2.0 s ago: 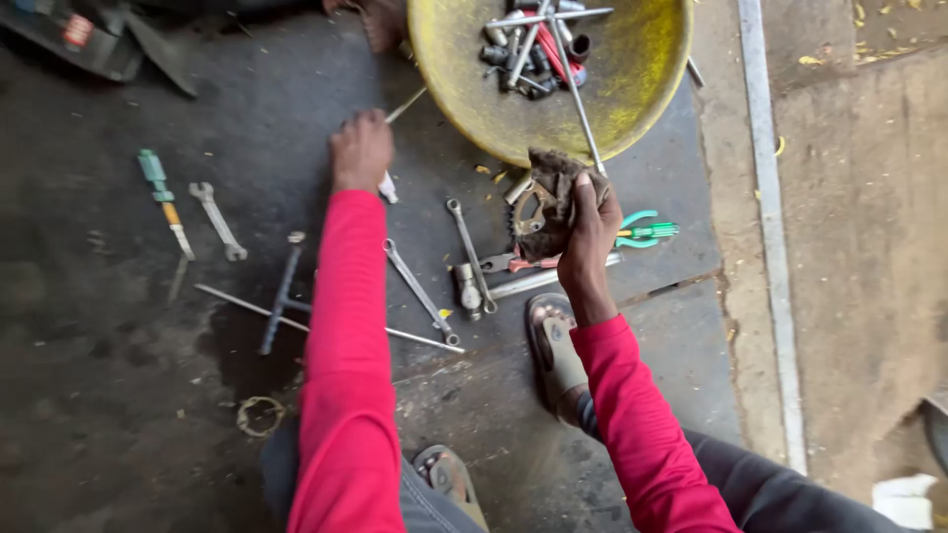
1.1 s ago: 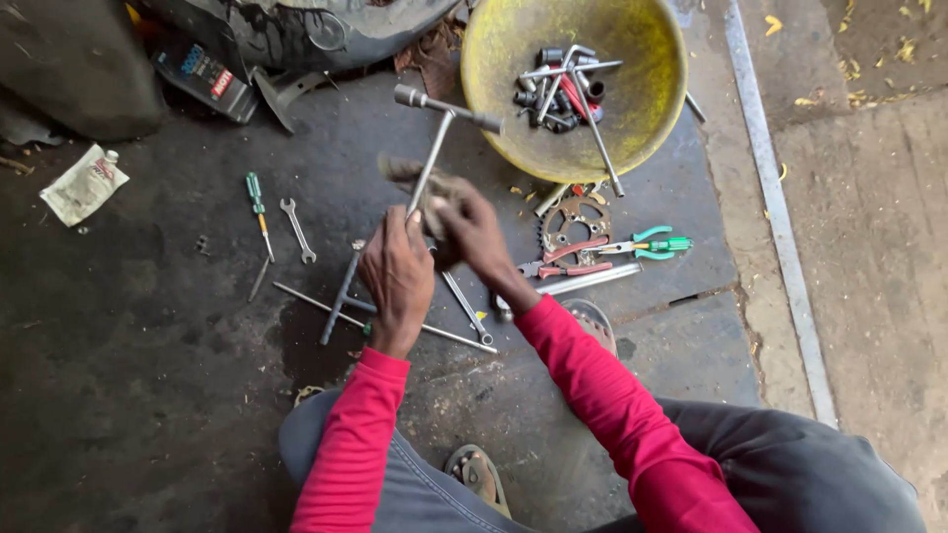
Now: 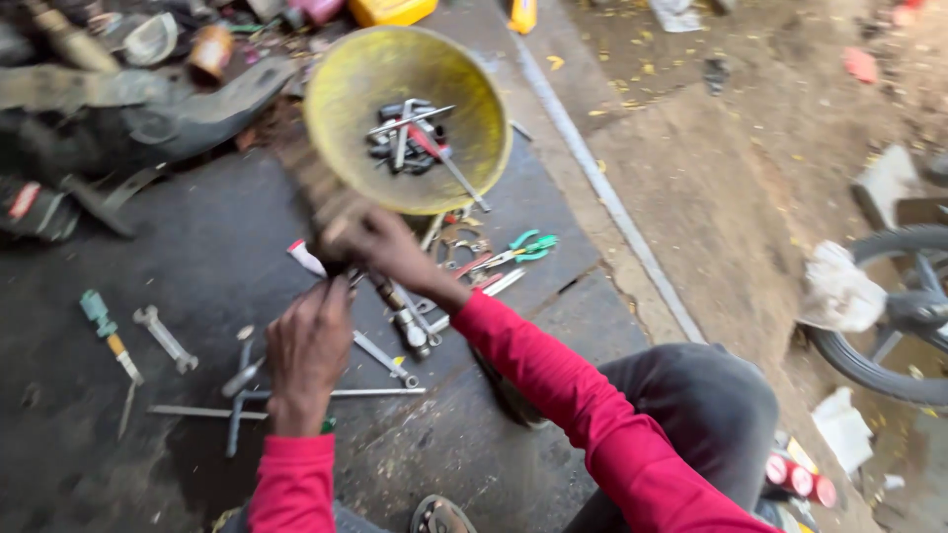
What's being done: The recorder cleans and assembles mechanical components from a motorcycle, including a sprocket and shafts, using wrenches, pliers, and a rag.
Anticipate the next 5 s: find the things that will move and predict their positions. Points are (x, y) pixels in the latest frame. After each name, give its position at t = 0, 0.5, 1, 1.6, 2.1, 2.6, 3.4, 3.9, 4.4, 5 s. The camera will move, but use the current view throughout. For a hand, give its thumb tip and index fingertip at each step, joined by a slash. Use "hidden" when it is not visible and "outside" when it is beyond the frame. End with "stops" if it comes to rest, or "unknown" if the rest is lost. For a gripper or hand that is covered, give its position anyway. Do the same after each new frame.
dirty brown rag: (323, 200) (317, 211) (335, 189) (389, 222) (341, 224) (318, 249) (346, 302) (423, 234) (382, 283) (350, 293)
silver T-shaped socket wrench: (289, 333) (294, 329) (307, 312) (287, 237) (276, 236) (262, 245) (267, 216) (398, 171) (412, 186) (412, 186)
open-ended spanner: (166, 339) (166, 339) (166, 339) (166, 339) (166, 339) (166, 339) (166, 339) (166, 339) (166, 339) (158, 279)
left hand: (346, 290)/(341, 290) (364, 296)/(361, 288) (353, 293)/(352, 292) (291, 253)/(293, 240) (282, 249)/(273, 231) (260, 243)/(273, 238) (234, 246)/(246, 247) (170, 254)/(169, 254) (125, 356)/(110, 352) (174, 305)/(169, 312)
right hand: (355, 213)/(346, 206) (340, 251)/(336, 212) (347, 218)/(352, 191) (396, 190)/(413, 169) (335, 246)/(333, 217) (327, 250)/(319, 224) (343, 260)/(338, 263) (417, 181)/(420, 184) (401, 230)/(388, 241) (367, 276)/(349, 265)

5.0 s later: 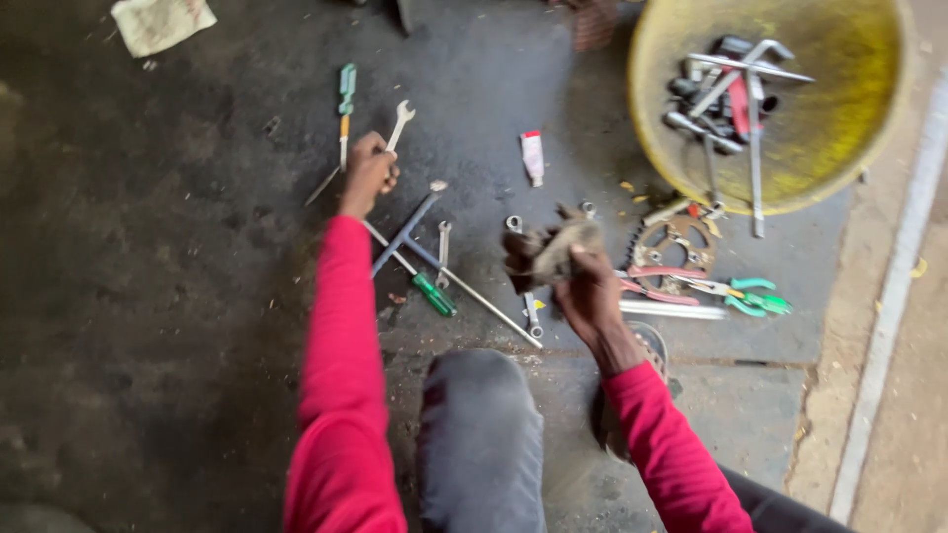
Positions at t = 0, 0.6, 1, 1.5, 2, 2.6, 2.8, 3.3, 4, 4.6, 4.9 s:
dirty brown rag: (548, 249) (548, 161) (571, 185) (553, 156) (507, 259) (609, 224) (630, 220) (574, 259) (469, 132) (581, 125) (624, 136)
open-ended spanner: (397, 130) (581, 312) (542, 313) (458, 219) (405, 161) (622, 159) (611, 130) stops
small green screwdriver with yellow-sleeved shaft: (345, 113) (345, 113) (345, 113) (345, 113) (345, 113) (345, 113) (345, 113) (345, 113) (492, 52) (541, 200) (544, 178)
left hand: (393, 153)/(387, 157) (547, 248)/(562, 211) (540, 249)/(554, 220) (526, 187)/(547, 199) (457, 155)/(467, 161) (365, 135)/(357, 138) (305, 174)/(296, 180) (337, 182)/(321, 173) (475, 208)/(472, 184) (508, 262)/(499, 253) (500, 241)/(491, 239)
right hand: (576, 245)/(563, 219) (602, 171)/(612, 161) (607, 156)/(600, 146) (531, 189)/(530, 162) (511, 238)/(506, 207) (636, 167)/(638, 176) (655, 166)/(651, 157) (618, 218)/(597, 203) (459, 145)/(498, 70) (602, 76)/(598, 60) (708, 95)/(710, 81)

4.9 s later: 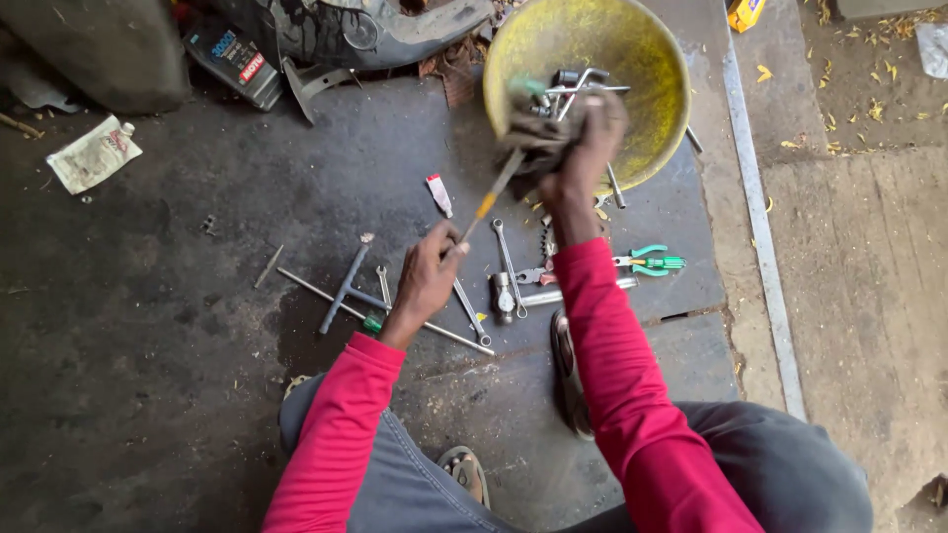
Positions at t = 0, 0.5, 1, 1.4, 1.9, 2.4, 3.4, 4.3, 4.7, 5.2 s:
dirty brown rag: (545, 144) (595, 135) (593, 154) (520, 125) (622, 124) (674, 195) (642, 198) (577, 125) (526, 164) (569, 191)
small green screwdriver with yellow-sleeved shaft: (487, 203) (407, 194) (372, 262) (399, 222) (537, 164) (561, 185) (582, 186) (536, 155) (517, 134) (503, 157)
left hand: (465, 244)/(457, 245) (447, 229)/(444, 217) (411, 267)/(420, 262) (415, 223)/(431, 222) (521, 221)/(527, 225) (529, 224)/(536, 211) (552, 207)/(553, 194) (517, 186)/(515, 151) (493, 173)/(496, 142) (442, 186)/(427, 169)
right hand: (597, 102)/(596, 94) (594, 113)/(590, 101) (551, 125)/(552, 92) (525, 93)/(545, 58) (580, 167)/(613, 88) (651, 188)/(672, 116) (601, 195)/(620, 169) (560, 87)/(562, 78) (506, 160)/(518, 137) (589, 121)/(585, 135)

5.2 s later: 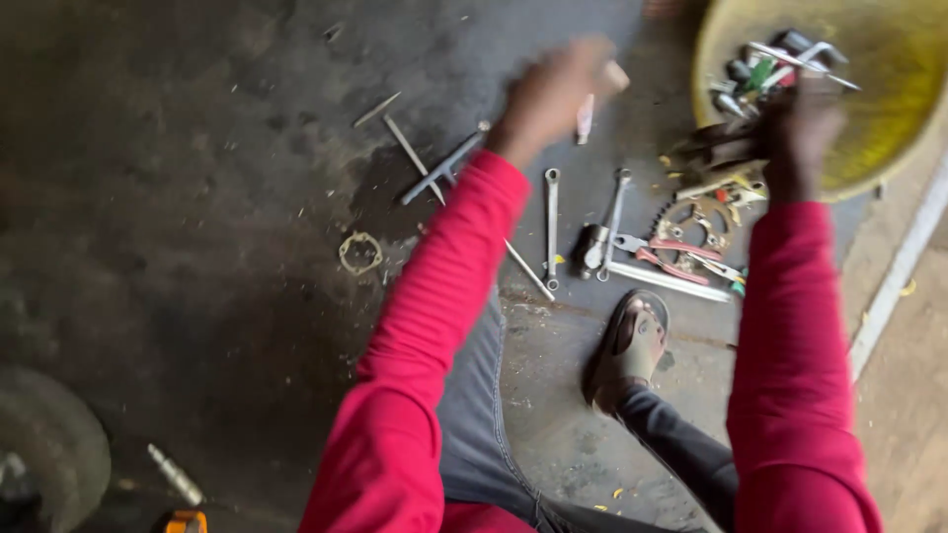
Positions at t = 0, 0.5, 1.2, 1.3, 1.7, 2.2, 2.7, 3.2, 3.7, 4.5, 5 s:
dirty brown rag: (729, 145) (750, 179) (542, 249) (551, 235) (615, 205) (555, 235) (797, 191) (700, 255) (578, 268) (547, 273) (536, 180)
short thin dark metal rod: (376, 110) (376, 110) (488, 212) (524, 221) (526, 218) (536, 203) (826, 97) hidden hidden hidden hidden
long green-handled screwdriver: (419, 164) (419, 164) (419, 164) (419, 164) (419, 164) (419, 164) (419, 164) (419, 164) (419, 164) (428, 187) (386, 102)
left hand: (610, 82)/(599, 52) (362, 147)/(351, 134) (499, 216)/(496, 206) (535, 244)/(535, 229) (542, 234)/(545, 230) (536, 210)/(530, 199) (354, 67)/(328, 31) (375, 116)/(367, 83) (462, 55)/(444, 34) (456, 229)/(446, 234) (394, 171)/(390, 172)
right hand: (809, 67)/(792, 84) (839, 116)/(801, 118) (553, 212)/(549, 215) (545, 206)/(546, 211) (657, 159)/(643, 177) (552, 200)/(551, 201) (828, 126)/(822, 139) (722, 211)/(715, 217) (597, 261)/(599, 242) (558, 255)/(568, 242) (562, 188)/(554, 151)

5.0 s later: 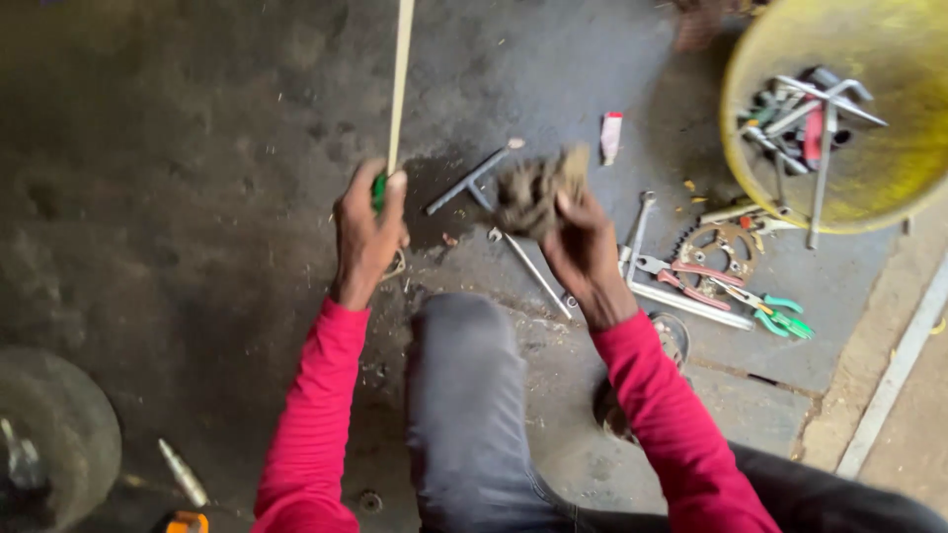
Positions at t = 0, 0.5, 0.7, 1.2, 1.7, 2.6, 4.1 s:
dirty brown rag: (536, 192) (627, 47) (688, 19) (632, 30) (579, 99) (561, 112) (566, 177)
long green-handled screwdriver: (397, 111) (654, 84) (661, 87) (649, 40) (605, 87) (524, 62) (515, 92)
left hand: (402, 177)/(399, 179) (569, 132)/(568, 103) (579, 145)/(568, 128) (604, 94)/(588, 74) (553, 29)/(567, 19) outside outside/(454, 5)
right hand: (560, 200)/(554, 166) (659, 3)/(655, 6) outside (675, 40)/(631, 13) (606, 89)/(581, 82) (556, 130)/(561, 109) (553, 208)/(573, 161)

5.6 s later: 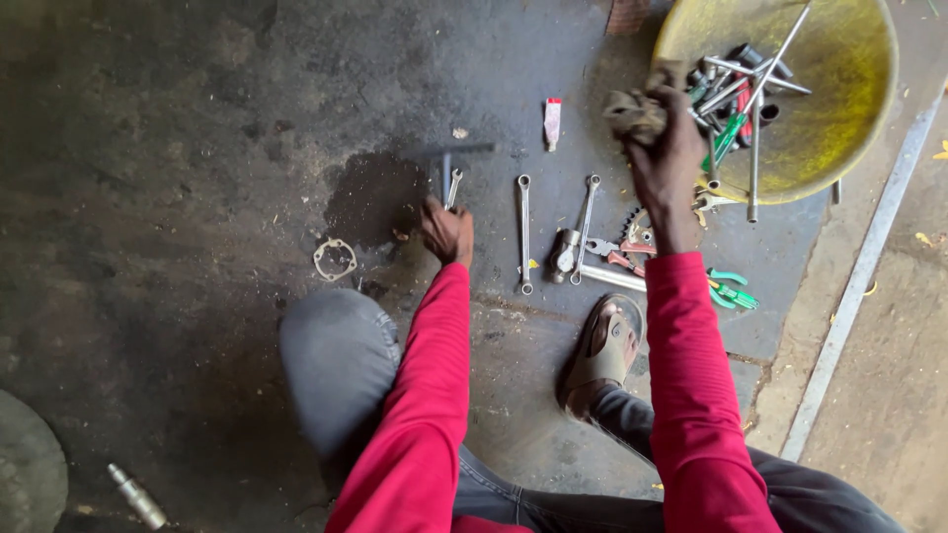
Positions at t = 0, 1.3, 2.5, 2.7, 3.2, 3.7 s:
dirty brown rag: (640, 111) (644, 98) (685, 120) (736, 105) (750, 98) (709, 105)
long T-wrench with blue-grey handle: (446, 215) (439, 54) (566, 87) (597, 99) (574, 102) (572, 126)
left hand: (457, 208)/(438, 207) (545, 20)/outside (646, 117)/(641, 120) (667, 143)/(660, 144) (678, 135)/(683, 115) (693, 108)/(697, 74)
right hand: (622, 130)/(652, 90) (639, 97)/(623, 92) (680, 117)/(697, 91) (714, 100)/(744, 84) (770, 74)/(737, 64) (737, 74)/(718, 60)

